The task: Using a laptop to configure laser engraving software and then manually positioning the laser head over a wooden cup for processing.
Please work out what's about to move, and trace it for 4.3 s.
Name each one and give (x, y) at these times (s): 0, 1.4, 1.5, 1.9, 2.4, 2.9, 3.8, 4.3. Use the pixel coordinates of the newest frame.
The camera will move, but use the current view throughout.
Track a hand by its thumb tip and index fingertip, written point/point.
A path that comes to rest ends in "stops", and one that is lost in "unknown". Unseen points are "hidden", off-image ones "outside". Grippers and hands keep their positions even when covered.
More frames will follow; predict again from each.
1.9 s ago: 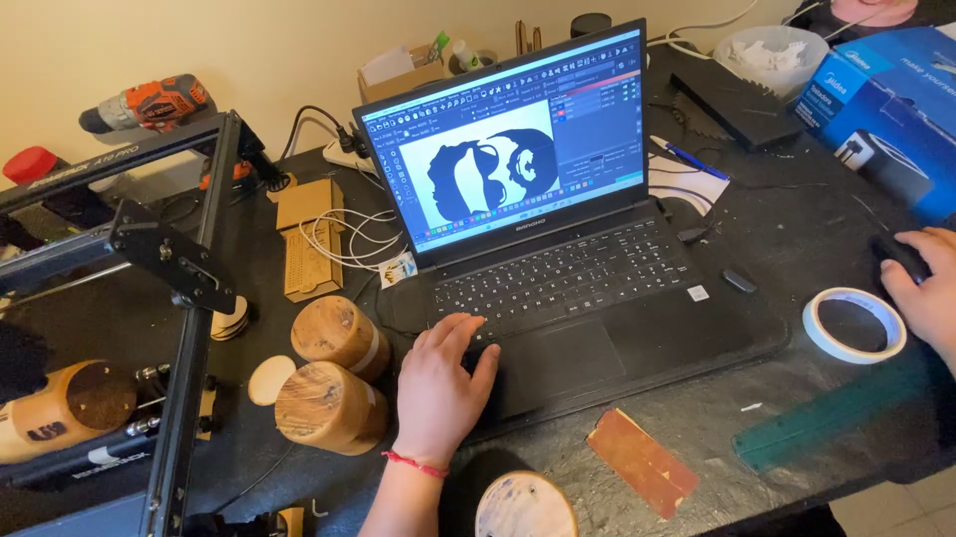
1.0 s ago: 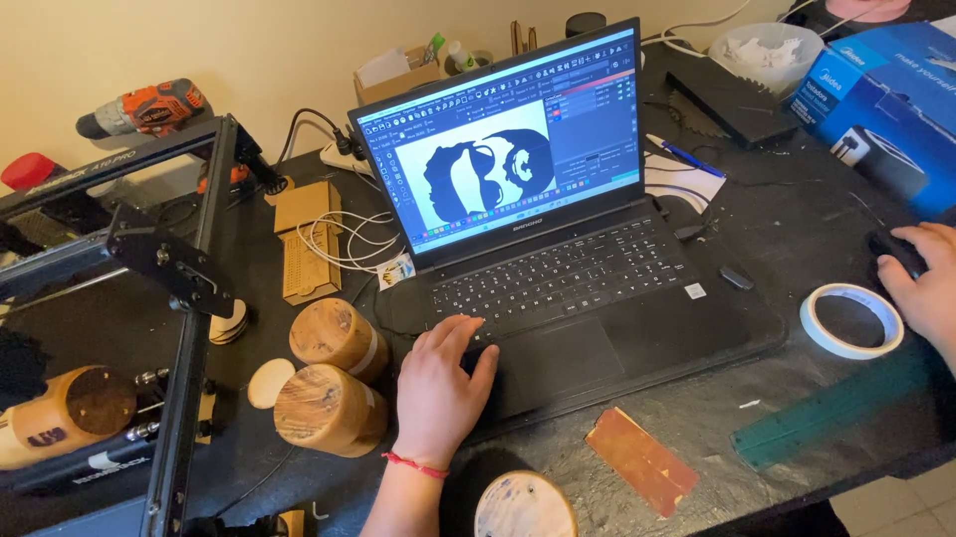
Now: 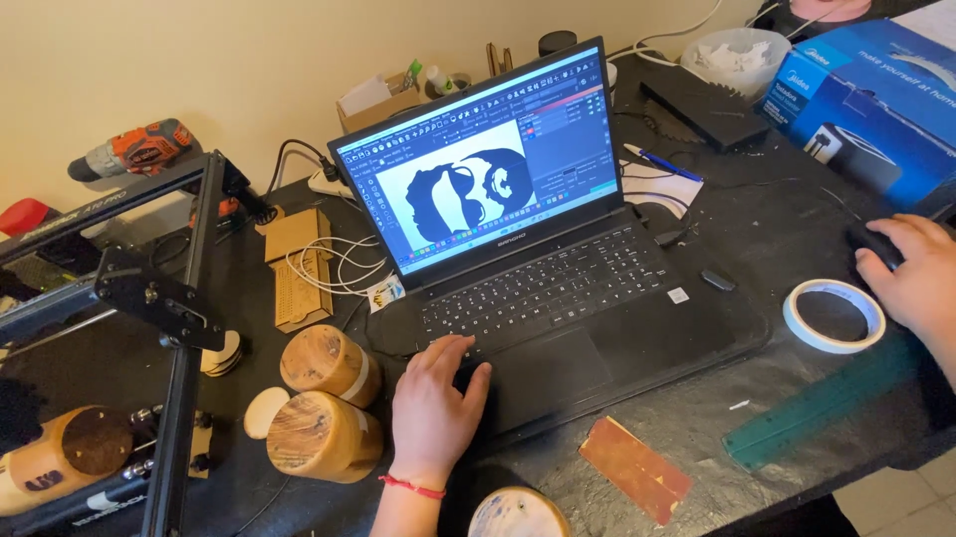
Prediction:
black computer mouse: (874, 245) (879, 240) (880, 240) (878, 245) (879, 245) (876, 244) (876, 235) (884, 227)
left hand: (483, 367)/(471, 342) (479, 362)/(468, 340) (478, 363)/(468, 340) (478, 365)/(466, 343) (477, 365)/(466, 342) (477, 365)/(466, 342) (352, 483)/(328, 465) unknown

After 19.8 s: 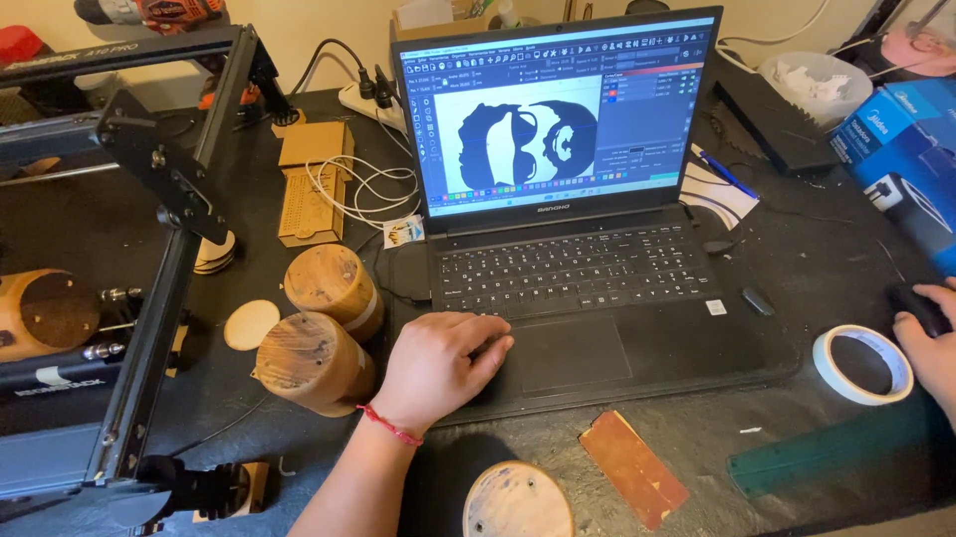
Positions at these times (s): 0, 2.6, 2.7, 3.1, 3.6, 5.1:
left hand: (509, 340)/(503, 333) (456, 305)/(468, 284) (458, 306)/(468, 285) (462, 307)/(468, 288) stops

